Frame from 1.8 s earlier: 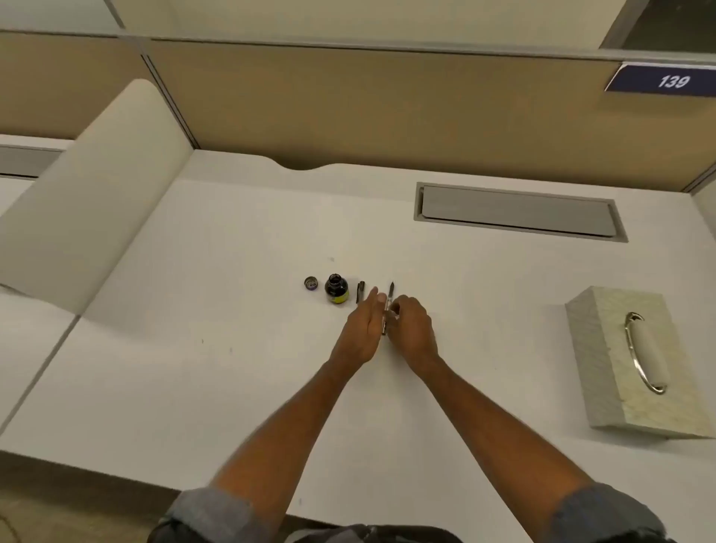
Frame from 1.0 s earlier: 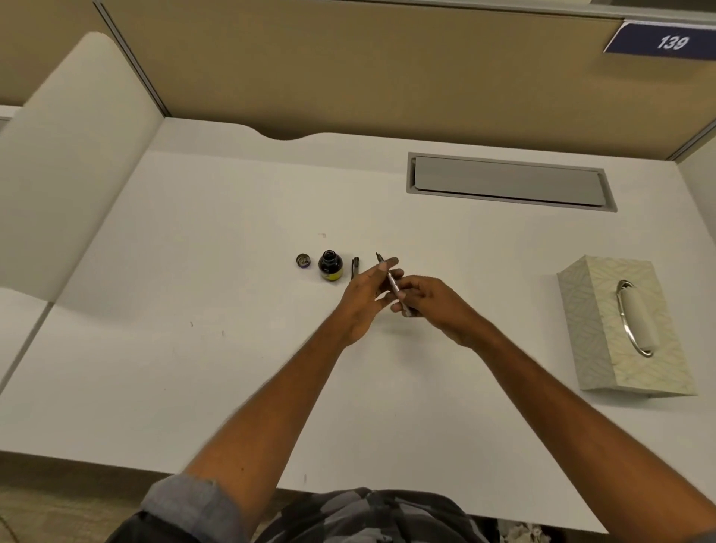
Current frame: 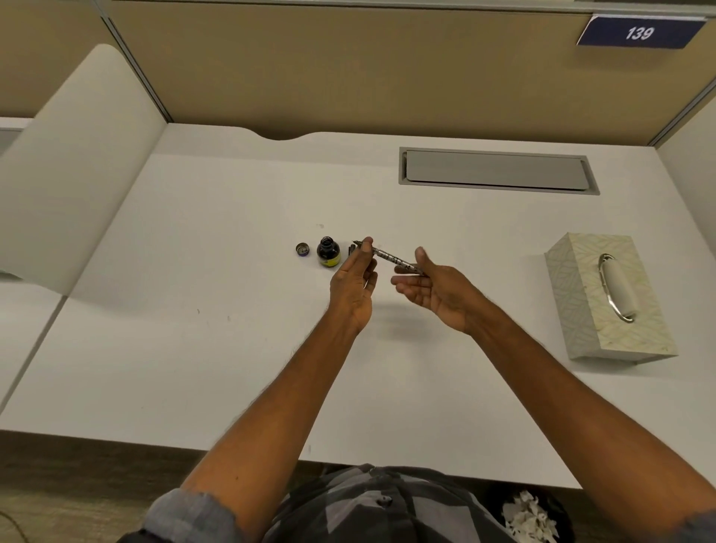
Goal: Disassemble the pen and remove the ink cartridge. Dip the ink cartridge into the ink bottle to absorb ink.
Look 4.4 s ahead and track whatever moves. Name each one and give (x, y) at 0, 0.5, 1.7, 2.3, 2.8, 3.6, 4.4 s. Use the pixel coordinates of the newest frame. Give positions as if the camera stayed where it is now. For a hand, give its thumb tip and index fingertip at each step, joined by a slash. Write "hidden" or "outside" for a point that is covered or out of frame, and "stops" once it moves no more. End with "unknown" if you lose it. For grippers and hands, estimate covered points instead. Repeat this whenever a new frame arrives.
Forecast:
pen nib section with red-tipped ink cartridge: (371, 250) (369, 264) (367, 270) (355, 272) (359, 266) (338, 232) (322, 232)
silver pen barrel: (401, 263) (397, 272) (421, 291) (388, 255) stops
left hand: (371, 248)/(372, 244) (369, 262)/(367, 258) (350, 265)/(351, 261) (341, 261)/(340, 261) (344, 256)/(345, 257) (331, 242)/(325, 228) (328, 240)/(322, 232)
right hand: (411, 255)/(399, 267) (410, 265)/(405, 263) (433, 297)/(425, 281) (388, 271)/(393, 258) (381, 278)/(379, 257) (351, 229)/(351, 229) (325, 217)/(326, 219)

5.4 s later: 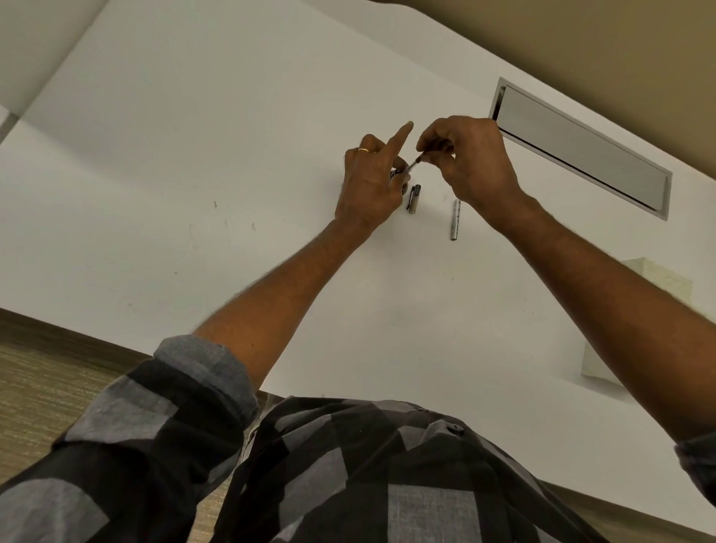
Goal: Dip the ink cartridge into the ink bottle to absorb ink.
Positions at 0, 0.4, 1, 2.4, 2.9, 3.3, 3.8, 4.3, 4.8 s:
left hand: (398, 175)/(401, 125) (406, 175)/(405, 153) (402, 175)/(407, 148) (387, 177)/(397, 135) (392, 174)/(393, 132) (393, 177)/(390, 130) (397, 177)/(386, 132) (398, 177)/(379, 128) (399, 179)/(381, 128)
right hand: (425, 154)/(423, 147) (420, 152)/(423, 148) (420, 161)/(416, 155) (417, 155)/(420, 154) (418, 153)/(421, 152) (404, 139)/(439, 162) (407, 161)/(415, 156) (405, 153)/(427, 153) (410, 154)/(427, 153)

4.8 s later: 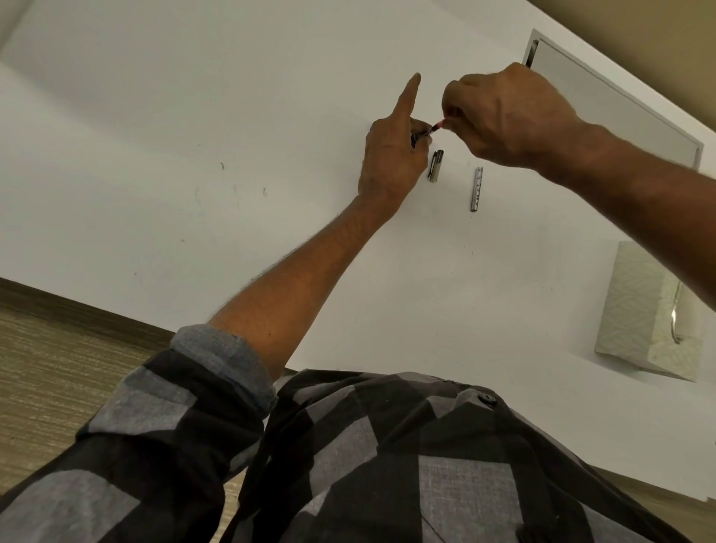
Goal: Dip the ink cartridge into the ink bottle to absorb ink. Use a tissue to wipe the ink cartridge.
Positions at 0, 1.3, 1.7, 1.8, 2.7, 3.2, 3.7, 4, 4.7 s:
pen nib section with red-tipped ink cartridge: (431, 130) (429, 130) (432, 129) (433, 129) (432, 128) (450, 133) (478, 168) (498, 217) (633, 324)
left hand: (425, 142)/(409, 81) (425, 139)/(410, 81) (427, 141)/(418, 92) (426, 139)/(426, 113) (426, 137)/(430, 127) (417, 145)/(413, 108) (441, 205)/(436, 202) (490, 206)/(486, 202) (646, 318)/(633, 311)
right hand: (444, 112)/(461, 111) (445, 113)/(462, 118) (446, 124)/(448, 112) (449, 118)/(453, 111) (448, 114)/(460, 113) (477, 118)/(481, 118) (496, 198)/(485, 206) (499, 250)/(488, 254) (705, 337)/outside

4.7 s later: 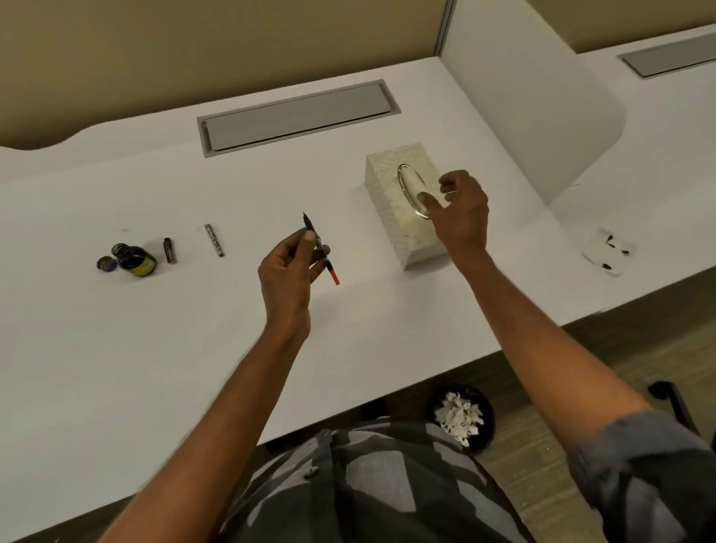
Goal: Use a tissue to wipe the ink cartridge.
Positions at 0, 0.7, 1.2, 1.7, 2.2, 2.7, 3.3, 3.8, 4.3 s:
pen nib section with red-tipped ink cartridge: (320, 247) (373, 237) (367, 234) (394, 208) (366, 230) (308, 243) (208, 258) (162, 273) (174, 280)
white tissue: (415, 187) (416, 192) (432, 167) (398, 181) (359, 192) (319, 201) (226, 232) (204, 259) (206, 273)
left hand: (313, 239)/(317, 238) (365, 226)/(365, 223) (360, 220)/(359, 218) (388, 210)/(389, 206) (368, 235)/(362, 220) (320, 248)/(318, 235) (202, 262)/(206, 249) (165, 270)/(169, 261) (168, 282)/(172, 272)
right hand: (423, 202)/(443, 190) (427, 197)/(428, 183) (452, 168)/(451, 164) (419, 183)/(407, 182) (380, 213)/(384, 192) (333, 228)/(344, 188) (239, 248)/(231, 238) (196, 262)/(193, 241) (199, 277)/(192, 261)

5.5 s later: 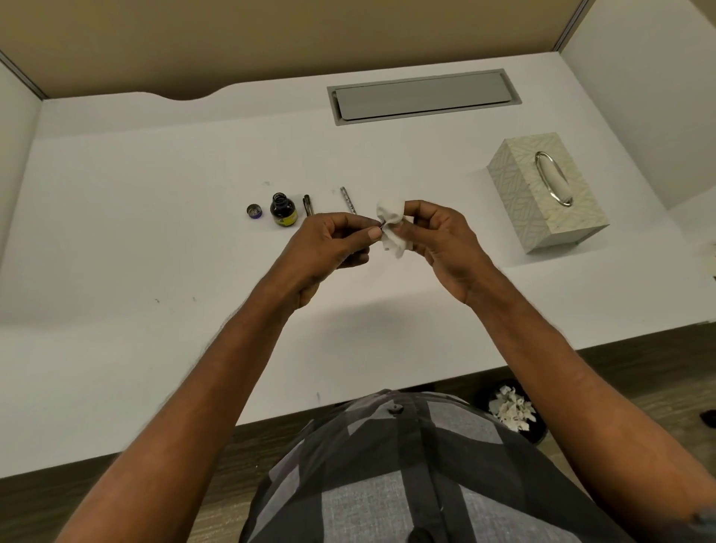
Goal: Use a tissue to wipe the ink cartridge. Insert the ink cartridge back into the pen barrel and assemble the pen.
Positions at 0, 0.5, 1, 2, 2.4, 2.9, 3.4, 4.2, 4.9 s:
pen nib section with red-tipped ink cartridge: (378, 225) (358, 234) (350, 226) (342, 217) (330, 209) (346, 211) (353, 228) (364, 232) (366, 231)
silver pen barrel: (348, 200) (348, 200) (348, 200) (348, 200) (370, 201) (391, 210) (389, 227) (405, 228) (403, 230)
white tissue: (392, 230) (374, 225) (346, 244) (331, 244) (320, 235) (337, 240) (352, 259) (363, 265) (364, 265)
left hand: (377, 231)/(380, 229) (354, 213)/(370, 209) (339, 211)/(353, 205) (328, 220)/(326, 216) (315, 211)/(316, 209) (337, 215)/(337, 210) (354, 232)/(352, 226) (363, 236)/(362, 230) (363, 234)/(363, 229)
right hand: (392, 224)/(384, 217) (375, 230)/(380, 211) (370, 246)/(356, 231) (348, 214)/(358, 204) (387, 201)/(380, 195) (412, 209)/(408, 199) (411, 209)/(409, 223) (430, 235)/(431, 220) (426, 237)/(426, 223)

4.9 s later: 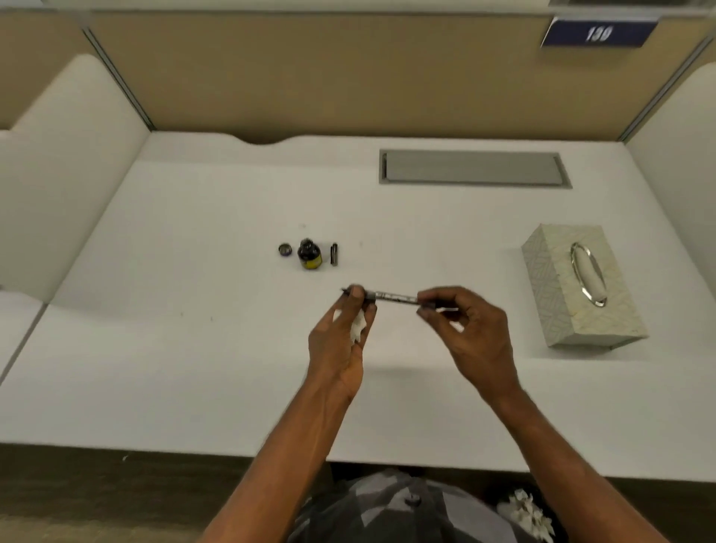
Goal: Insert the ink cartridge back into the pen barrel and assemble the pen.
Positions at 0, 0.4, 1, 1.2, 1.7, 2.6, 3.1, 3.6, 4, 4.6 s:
pen nib section with red-tipped ink cartridge: (365, 294) (364, 290) (369, 282) (370, 285) (366, 283) (364, 282) (363, 283) (375, 285) (380, 260) (367, 250)
silver pen barrel: (403, 299) (404, 295) (410, 291) (410, 293) (404, 291) (398, 290) (392, 293) (399, 309) (382, 294) (368, 274)
white tissue: (356, 326) (354, 319) (359, 314) (360, 317) (356, 314) (355, 314) (358, 311) (365, 310) (356, 296) (349, 269)
left hand: (361, 297)/(362, 291) (360, 290)/(360, 285) (366, 285)/(366, 278) (367, 288)/(366, 280) (363, 284)/(363, 278) (362, 283)/(362, 279) (362, 282)/(364, 280) (373, 280)/(373, 278) (377, 283)/(375, 276) (366, 264)/(364, 262)
right hand: (422, 312)/(423, 299) (421, 307)/(424, 290) (433, 301)/(436, 293) (438, 293)/(432, 299) (428, 298)/(426, 297) (424, 294)/(419, 307) (421, 296)/(420, 314) (400, 309)/(390, 300) (383, 290)/(377, 279) (374, 270)/(371, 267)

